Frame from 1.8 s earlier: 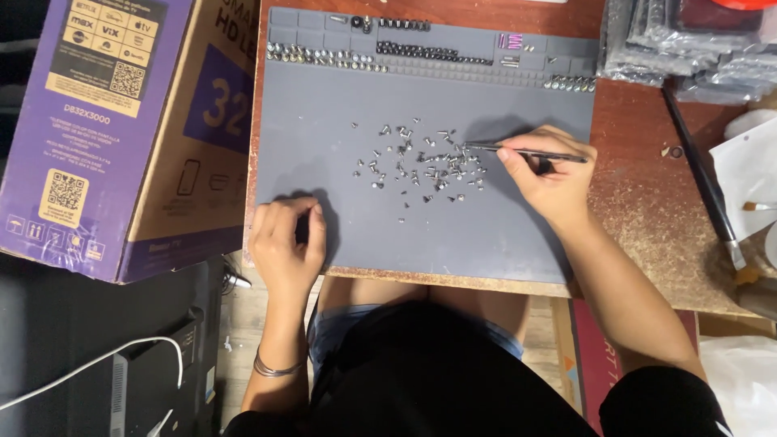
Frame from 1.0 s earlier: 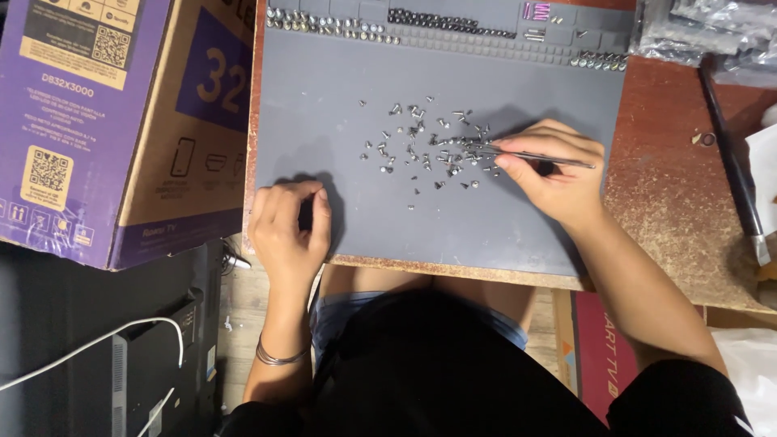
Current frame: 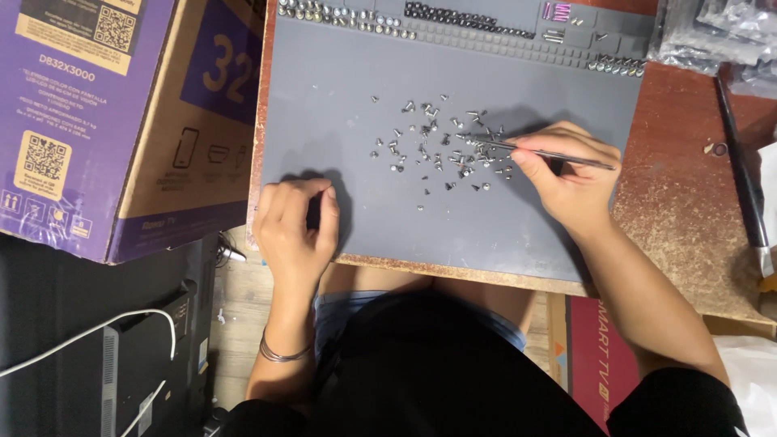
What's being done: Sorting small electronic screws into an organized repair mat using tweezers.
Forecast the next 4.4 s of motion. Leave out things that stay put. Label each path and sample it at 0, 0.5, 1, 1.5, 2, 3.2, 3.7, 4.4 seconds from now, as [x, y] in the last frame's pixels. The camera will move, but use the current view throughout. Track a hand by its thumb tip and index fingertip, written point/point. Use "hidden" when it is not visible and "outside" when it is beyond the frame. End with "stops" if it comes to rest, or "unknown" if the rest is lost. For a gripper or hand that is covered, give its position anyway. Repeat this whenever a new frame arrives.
metal tweezers: [540, 153] [524, 153] [531, 153] [547, 147] [493, 67] [497, 79] [499, 78] [510, 78]
small silver screw: hidden hidden hidden [475, 127] [425, 56] [429, 64] [431, 64] [438, 68]
right hand: [511, 146]/[518, 144] [494, 144]/[501, 142] [502, 144]/[508, 145] [515, 137]/[522, 138] [468, 60]/[470, 57] [472, 75]/[478, 72] [474, 72]/[480, 67] [486, 70]/[492, 68]

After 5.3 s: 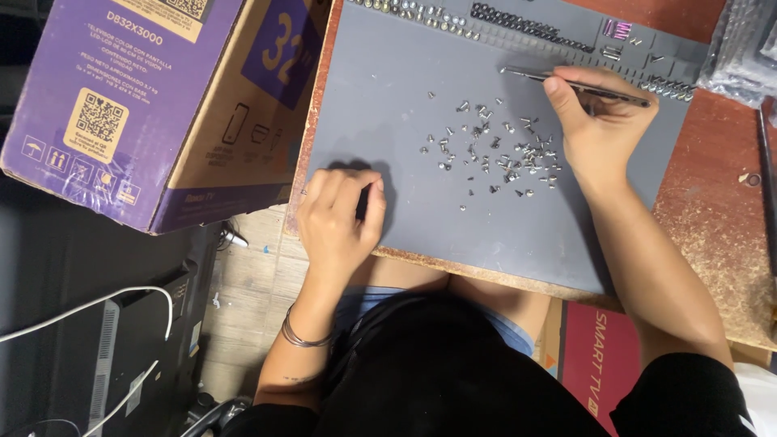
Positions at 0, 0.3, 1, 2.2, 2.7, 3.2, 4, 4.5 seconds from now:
metal tweezers: [574, 86] [573, 86] [540, 35] [614, 123] [545, 182] [513, 181] [503, 204] [586, 173]
small silver screw: [501, 70] [502, 70] [476, 20] hidden hidden hidden hidden hidden
right hand: [550, 75]/[557, 75] [546, 76]/[554, 75] [512, 27]/[521, 19] [568, 112]/[577, 105] [516, 175]/[514, 167] [492, 178]/[490, 168] [490, 195]/[478, 197] [555, 163]/[560, 162]

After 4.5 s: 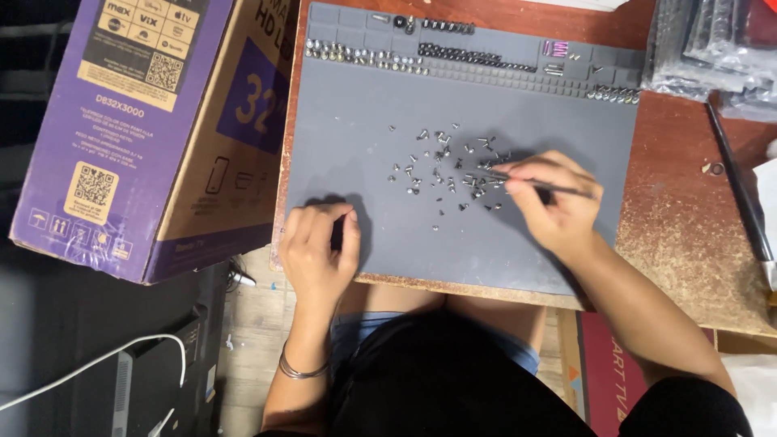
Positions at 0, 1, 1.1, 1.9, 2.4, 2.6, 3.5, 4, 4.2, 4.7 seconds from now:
metal tweezers: [534, 183] [577, 160] [575, 158] [565, 166] [572, 168] [567, 171] [566, 162] [572, 168] [566, 169] [560, 170]
right hand: [505, 177]/[510, 176] [545, 160]/[548, 159] [548, 157]/[551, 156] [535, 165]/[540, 165] [537, 165]/[541, 168] [534, 166]/[536, 168] [536, 158]/[544, 158] [543, 160]/[547, 164] [539, 163]/[543, 167] [537, 160]/[537, 164]

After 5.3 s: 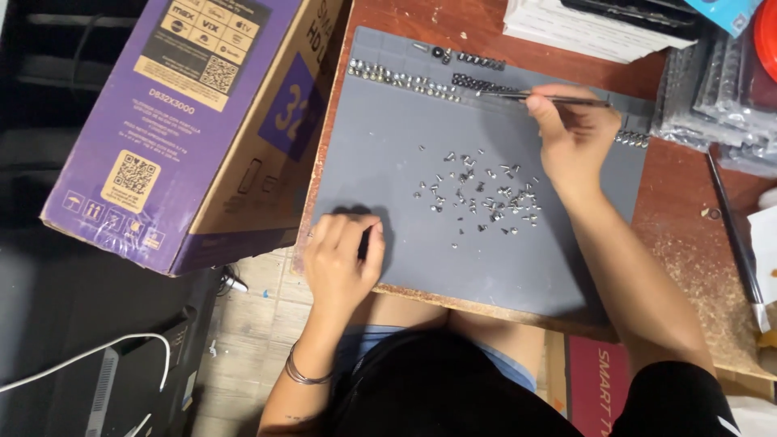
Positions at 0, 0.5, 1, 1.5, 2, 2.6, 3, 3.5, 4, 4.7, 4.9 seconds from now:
metal tweezers: [544, 98] [522, 92] [523, 90] [583, 170] [591, 171] [591, 167] [598, 167] [601, 176] [594, 180] [584, 182] [584, 182]
small silver screw: [477, 93] [459, 91] [459, 91] hidden hidden hidden hidden hidden hidden hidden hidden
right hand: [531, 93]/[531, 100] [508, 88]/[508, 92] [512, 87]/[512, 106] [568, 166]/[573, 163] [567, 164]/[575, 165] [573, 163]/[580, 161] [573, 160]/[582, 160] [579, 174]/[585, 174] [566, 173]/[572, 176] [560, 179]/[565, 180] [559, 180]/[565, 181]

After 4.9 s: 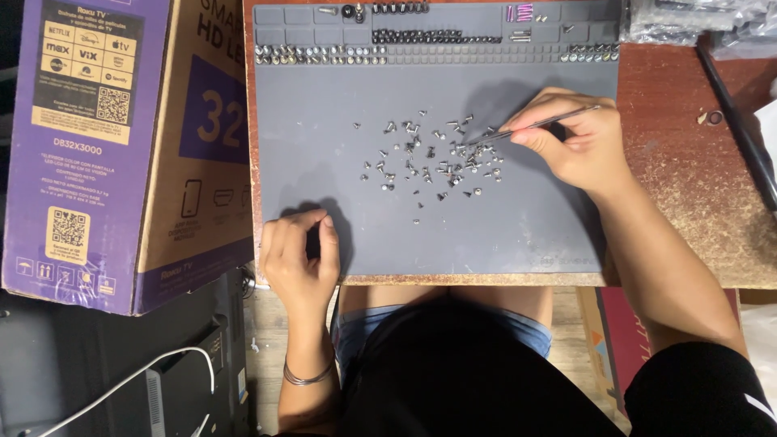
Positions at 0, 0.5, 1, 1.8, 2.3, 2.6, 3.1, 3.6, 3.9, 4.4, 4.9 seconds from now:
metal tweezers: [532, 126] [529, 97] [428, 3] [401, 17] [406, 17] [438, 26] [472, 97] [485, 102] [487, 106] [482, 105] [490, 97]
small silver screw: [459, 147] [450, 112] [387, 52] [377, 52] [372, 53] [372, 53] hidden hidden hidden hidden hidden
right hand: [504, 130]/[511, 130] [512, 103]/[514, 102] [420, 15]/[422, 16] [399, 30]/[403, 30] [397, 30]/[401, 22] [403, 53]/[419, 44] [450, 105]/[456, 104] [465, 108]/[469, 107] [467, 112]/[471, 106] [460, 112]/[462, 109] [471, 102]/[474, 100]

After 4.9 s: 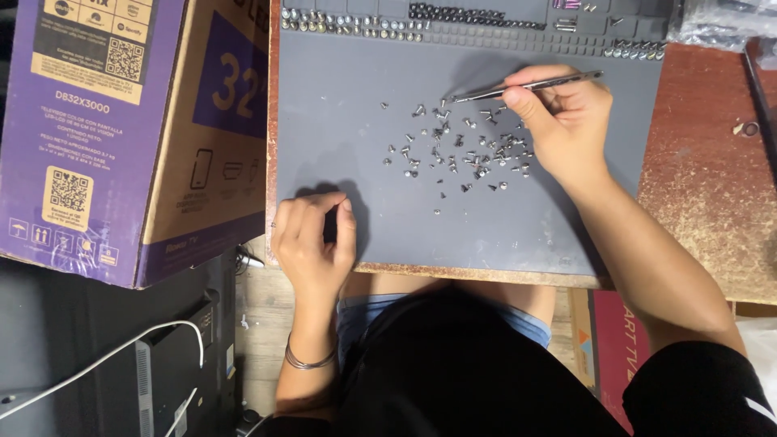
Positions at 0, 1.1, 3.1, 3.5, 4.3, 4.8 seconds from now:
metal tweezers: [528, 86] [558, 121] [634, 89] [603, 28] [590, 30] [616, 109]
small black screw: hidden hidden [542, 91] [533, 10] [515, 16] hidden
right hand: [507, 89]/[510, 88] [530, 120]/[537, 116] [609, 86]/[613, 84] [587, 19]/[584, 29] [571, 23]/[570, 32] [579, 100]/[579, 102]

